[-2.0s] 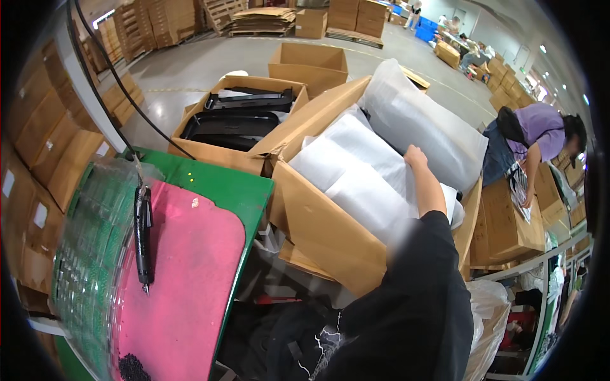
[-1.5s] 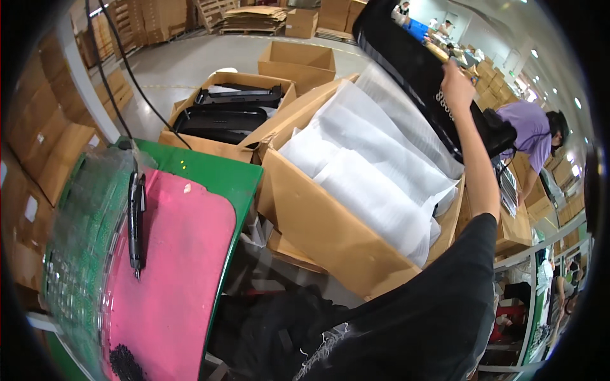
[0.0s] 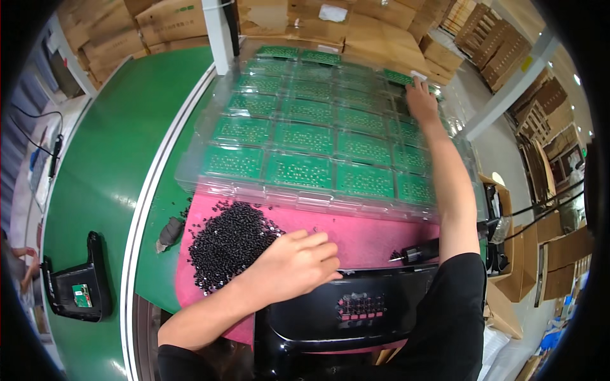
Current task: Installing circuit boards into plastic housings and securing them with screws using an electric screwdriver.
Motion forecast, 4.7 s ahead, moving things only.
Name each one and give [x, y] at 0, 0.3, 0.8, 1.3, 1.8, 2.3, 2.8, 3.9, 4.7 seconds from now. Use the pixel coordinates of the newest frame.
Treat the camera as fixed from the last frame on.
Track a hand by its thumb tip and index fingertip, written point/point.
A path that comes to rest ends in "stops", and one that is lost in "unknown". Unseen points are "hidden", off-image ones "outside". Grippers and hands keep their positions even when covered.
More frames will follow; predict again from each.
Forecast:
black plastic housing: [353, 310] [353, 307] [318, 304] stops
green circuit board: [398, 78] [407, 73] [393, 203] [359, 326] [366, 319] [352, 294] [349, 294] [324, 283] [324, 283]
black electric screwdriver: [434, 250] [434, 250] [434, 250] [434, 250] [434, 250] [434, 250] [434, 250] [443, 219] [409, 275]
left hand: [333, 277]/[321, 269] [340, 263]/[326, 258] [344, 262]/[343, 196] [335, 332]/[350, 320] [322, 336]/[359, 302] [313, 316]/[335, 282] [309, 315]/[329, 281] [266, 219]/[270, 211] [320, 283]/[326, 279]
right hand: [409, 96]/[409, 91] [414, 91]/[413, 75] [408, 295]/[403, 236] [388, 326]/[401, 310] [407, 317]/[405, 304] [380, 313]/[389, 281] [378, 313]/[385, 281] [472, 206]/[493, 191] [474, 275]/[454, 235]

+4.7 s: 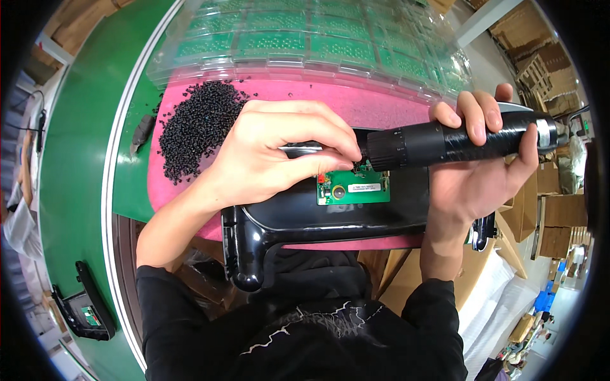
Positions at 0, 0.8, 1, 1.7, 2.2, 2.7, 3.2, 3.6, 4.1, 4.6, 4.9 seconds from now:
black electric screwdriver: [457, 141] [440, 176] [431, 180] [452, 142] [438, 135] [450, 139] [452, 124] [459, 146] [440, 144] [417, 146] [412, 136]
few small black screws: [360, 164] [336, 173] [331, 175] hidden hidden hidden hidden hidden hidden hidden hidden
left hand: [338, 165]/[348, 154] [324, 173]/[332, 149] [321, 173]/[332, 150] [298, 160]/[314, 150] [272, 170]/[303, 171] [281, 175]/[308, 177] [286, 175]/[314, 176] [292, 173]/[319, 168] [308, 150]/[319, 123] [309, 150]/[316, 136] [296, 112]/[292, 103]
right hand: [536, 134]/[504, 82] [543, 211]/[520, 151] [526, 259]/[518, 170] [524, 142]/[477, 99] [504, 134]/[456, 90] [515, 144]/[469, 97] [459, 132]/[423, 94] [526, 153]/[473, 98] unknown

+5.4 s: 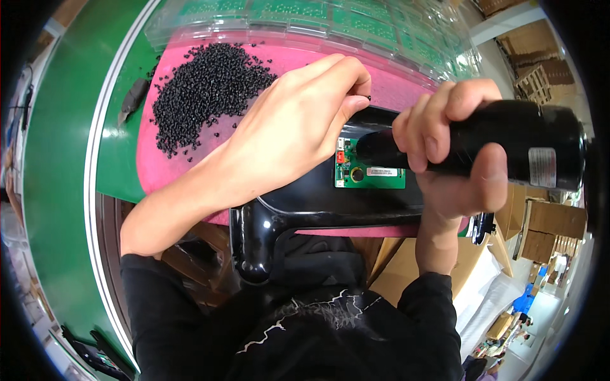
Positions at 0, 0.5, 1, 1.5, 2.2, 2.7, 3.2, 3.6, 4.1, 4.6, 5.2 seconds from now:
black plastic housing: [357, 198] [357, 198] [357, 198] [357, 198] [357, 198] [357, 198] [357, 198] [357, 198] [357, 198] [355, 182] [393, 155]
black electric screwdriver: [472, 145] [475, 151] [489, 183] [488, 190] [477, 187] [480, 189] [489, 192] [495, 205] [498, 196] [510, 167] [443, 86]
left hand: [354, 100]/[352, 87] [358, 117]/[359, 105] [367, 154]/[370, 144] [371, 146]/[373, 140] [367, 128]/[375, 113] [374, 136]/[383, 108] [370, 176]/[391, 148] [376, 178]/[394, 128] [342, 113]/[338, 63] [327, 105]/[328, 84] [296, 95]/[294, 84]
right hand: [504, 154]/[450, 98] [530, 178]/[480, 102] [566, 236]/[559, 183] [565, 248]/[561, 193] [528, 251]/[503, 162] [493, 300]/[460, 172] [559, 266]/[557, 195] [555, 263]/[554, 188] [531, 237]/[509, 165] [539, 192]/[501, 142] [528, 193]/[544, 191]

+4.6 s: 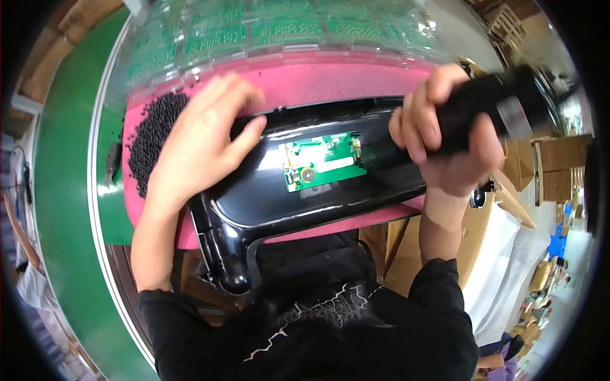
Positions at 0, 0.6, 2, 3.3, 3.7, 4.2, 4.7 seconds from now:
black plastic housing: [319, 181] [354, 143] hidden hidden hidden hidden hidden
black plastic housing: hidden hidden hidden hidden hidden [559, 283] [517, 179]
black electric screwdriver: [477, 112] [375, 50] stops
white foam sheet: hidden [515, 276] [487, 258] [457, 256] [472, 244] [482, 257] [482, 257]
left hand: [256, 123]/[251, 104] [229, 124]/[225, 114] [77, 202]/[67, 206] [161, 131]/[162, 127] [172, 154]/[177, 152] [206, 184]/[211, 184] [377, 235]/[366, 152]
right hand: [496, 128]/[428, 89] [517, 133]/[536, 126] [453, 245]/[470, 234] [480, 267]/[471, 271] [468, 272]/[471, 273] [560, 288]/[548, 296] unknown

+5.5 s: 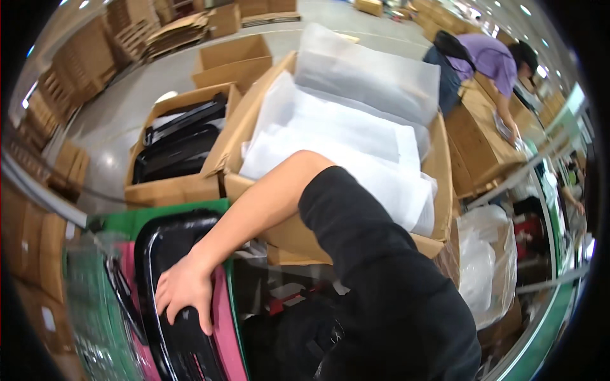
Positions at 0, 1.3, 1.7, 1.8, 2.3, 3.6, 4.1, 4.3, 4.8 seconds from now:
black plastic housing: [181, 310] hidden hidden hidden [190, 293] [207, 321] stops
left hand: outside [74, 272]/[70, 273] [75, 270]/[71, 272] [75, 273]/[69, 274] [78, 263]/[69, 267] outside outside outside outside

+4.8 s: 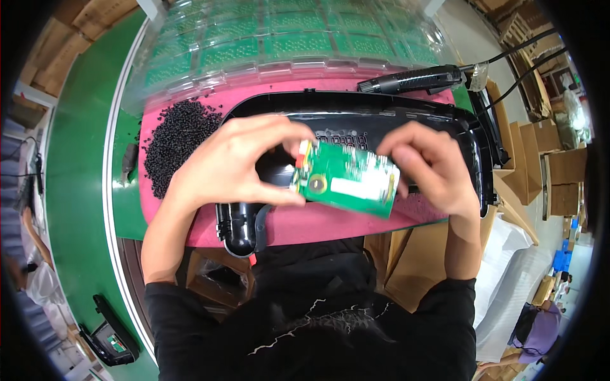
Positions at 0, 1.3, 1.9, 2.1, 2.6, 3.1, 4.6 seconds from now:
black plastic housing: [357, 152] [357, 152] [352, 169] [351, 165] [336, 155] [314, 166] [314, 166]
green circuit board: [346, 178] [342, 142] [340, 141] [338, 141] [324, 143] stops
black electric screwdriver: [412, 81] [412, 81] [412, 81] [412, 81] [412, 81] [391, 45] [400, 131]
right hand: [395, 150]/[383, 152] [374, 164]/[376, 126] [376, 165]/[376, 125] [378, 163]/[378, 124] [460, 94]/[468, 67] [396, 24]/[388, 12] [500, 168]/[479, 77]

